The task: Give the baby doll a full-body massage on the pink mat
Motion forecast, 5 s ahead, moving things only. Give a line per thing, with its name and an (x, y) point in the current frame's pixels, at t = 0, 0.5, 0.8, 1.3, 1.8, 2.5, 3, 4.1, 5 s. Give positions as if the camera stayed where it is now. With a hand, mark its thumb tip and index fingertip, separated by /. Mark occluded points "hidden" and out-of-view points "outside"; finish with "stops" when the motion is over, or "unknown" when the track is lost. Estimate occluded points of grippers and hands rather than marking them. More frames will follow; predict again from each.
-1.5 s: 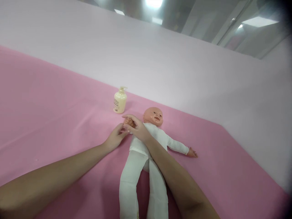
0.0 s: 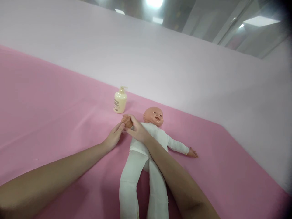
left hand: (125, 122)/(130, 124) (128, 124)/(131, 126) (128, 126)/(130, 130) (129, 127)/(132, 128) (132, 131)/(131, 128) (128, 125)/(132, 123) (132, 129)/(131, 129) (131, 128)/(132, 125) (133, 132)/(133, 128)
right hand: (125, 128)/(123, 117) (126, 129)/(125, 123) (127, 129)/(130, 126) (133, 117)/(132, 127) (131, 117)/(127, 122) (128, 125)/(127, 124) (129, 119)/(128, 127) (128, 118)/(123, 119) (127, 120)/(127, 122)

